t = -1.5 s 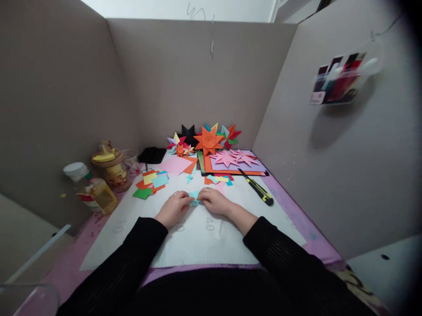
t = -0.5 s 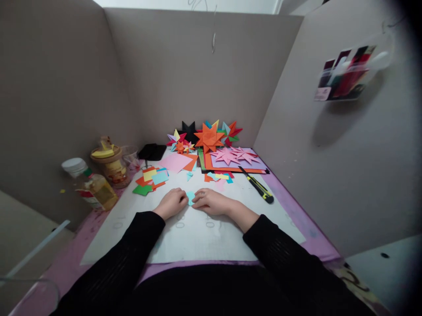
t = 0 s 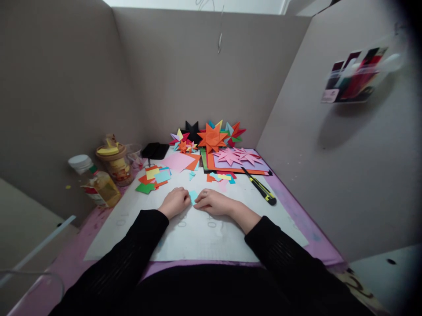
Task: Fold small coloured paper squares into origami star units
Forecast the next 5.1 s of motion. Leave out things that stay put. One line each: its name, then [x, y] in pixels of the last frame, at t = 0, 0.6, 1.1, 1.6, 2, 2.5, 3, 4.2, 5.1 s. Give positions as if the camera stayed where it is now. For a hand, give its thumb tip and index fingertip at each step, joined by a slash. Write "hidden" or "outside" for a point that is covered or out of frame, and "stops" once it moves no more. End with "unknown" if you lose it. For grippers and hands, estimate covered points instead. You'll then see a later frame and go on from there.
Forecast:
left hand: [188, 198]/[187, 201] [188, 197]/[187, 201] [188, 197]/[188, 201] [187, 198]/[187, 200] [184, 197]/[181, 198] [181, 194]/[181, 195] [185, 193]/[181, 195] [192, 194]/[191, 195] [192, 197]/[193, 199]
right hand: [200, 208]/[194, 210] [202, 208]/[192, 207] [201, 209]/[194, 210] [201, 212]/[193, 208] [199, 212]/[194, 211] [189, 215]/[183, 202] [199, 194]/[197, 182] [199, 192]/[199, 192] [199, 197]/[196, 195]

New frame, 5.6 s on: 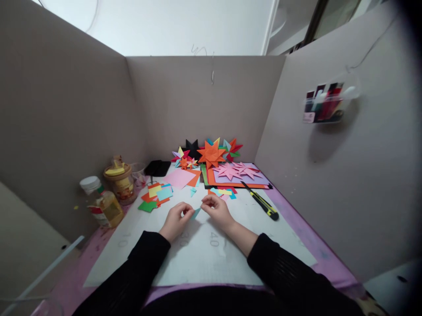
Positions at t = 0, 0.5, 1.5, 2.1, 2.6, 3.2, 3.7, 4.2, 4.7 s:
left hand: [193, 210]/[193, 214] [195, 214]/[195, 218] [189, 206]/[187, 209] [192, 209]/[190, 206] [192, 211]/[194, 208] [193, 211]/[194, 204] [194, 212]/[196, 204] [193, 210]/[194, 210] [191, 208]/[192, 208]
right hand: [203, 205]/[203, 201] [200, 209]/[201, 212] [200, 211]/[202, 217] [202, 206]/[203, 200] [201, 212]/[198, 206] [201, 212]/[198, 206] [201, 212]/[198, 205] [201, 209]/[201, 208] [201, 209]/[201, 208]

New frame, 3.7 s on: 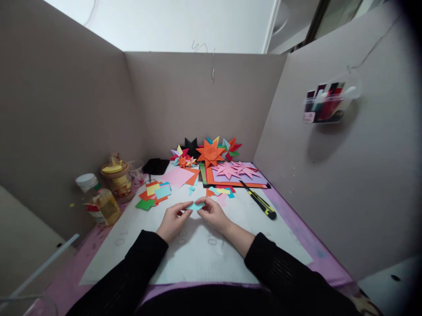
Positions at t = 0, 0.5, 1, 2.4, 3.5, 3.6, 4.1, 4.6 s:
left hand: [192, 210]/[194, 203] [191, 209]/[192, 209] [189, 206]/[190, 207] [191, 209]/[186, 207] [190, 209]/[191, 210] [190, 209]/[190, 210] [191, 210]/[192, 212] [194, 212]/[192, 213]

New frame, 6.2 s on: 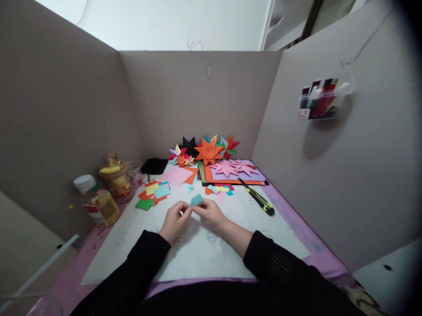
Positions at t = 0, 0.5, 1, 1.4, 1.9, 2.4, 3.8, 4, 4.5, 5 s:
small light blue paper square: [196, 201] [195, 200] [194, 204] [195, 204] [193, 206] [192, 211] [193, 194] [193, 201] [193, 198] [194, 196]
left hand: [191, 209]/[190, 212] [192, 209]/[188, 215] [191, 210]/[191, 212] [193, 210]/[192, 207] [189, 206]/[185, 205] [166, 170]/[159, 164] [191, 192]/[193, 189] [189, 199]/[191, 195] [192, 207]/[190, 195] [193, 206]/[193, 202]
right hand: [193, 208]/[193, 209] [202, 198]/[205, 201] [198, 208]/[197, 208] [201, 209]/[194, 211] [197, 212]/[193, 214] [199, 214]/[194, 214] [199, 199]/[194, 200] [196, 205]/[189, 207] [198, 205]/[195, 204] [200, 204]/[197, 203]

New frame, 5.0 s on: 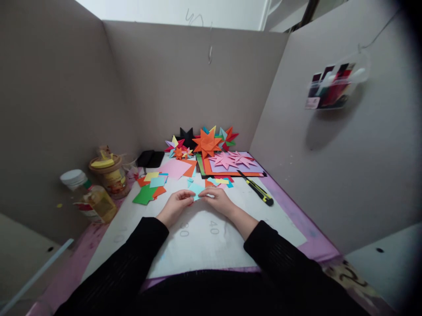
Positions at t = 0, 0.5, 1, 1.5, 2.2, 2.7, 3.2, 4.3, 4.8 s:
small light blue paper square: [196, 190] [197, 189] [198, 187] [189, 197] [193, 202] stops
left hand: [195, 199]/[194, 195] [196, 199]/[196, 196] [198, 199]/[196, 197] [183, 210]/[193, 208] [187, 216]/[196, 213] [190, 217]/[195, 216] unknown
right hand: [202, 197]/[198, 197] [202, 196]/[201, 196] [201, 195]/[201, 194] [195, 204]/[191, 207] [198, 204]/[197, 207] [196, 201]/[196, 202] [193, 199]/[193, 199] [195, 200]/[191, 199] [195, 202]/[194, 203]

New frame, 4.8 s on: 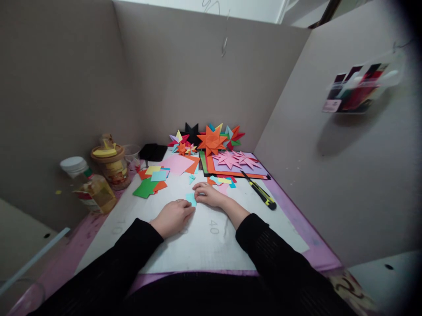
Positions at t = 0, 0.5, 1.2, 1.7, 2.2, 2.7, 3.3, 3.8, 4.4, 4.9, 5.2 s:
right hand: [196, 200]/[195, 200] [194, 198]/[194, 198] [194, 196]/[195, 198] [194, 196]/[195, 197] [194, 196]/[195, 197] [196, 189]/[195, 186] [200, 200]/[194, 202] [198, 200]/[194, 202] [207, 193]/[197, 187] [201, 204]/[194, 206] [200, 205]/[190, 206]

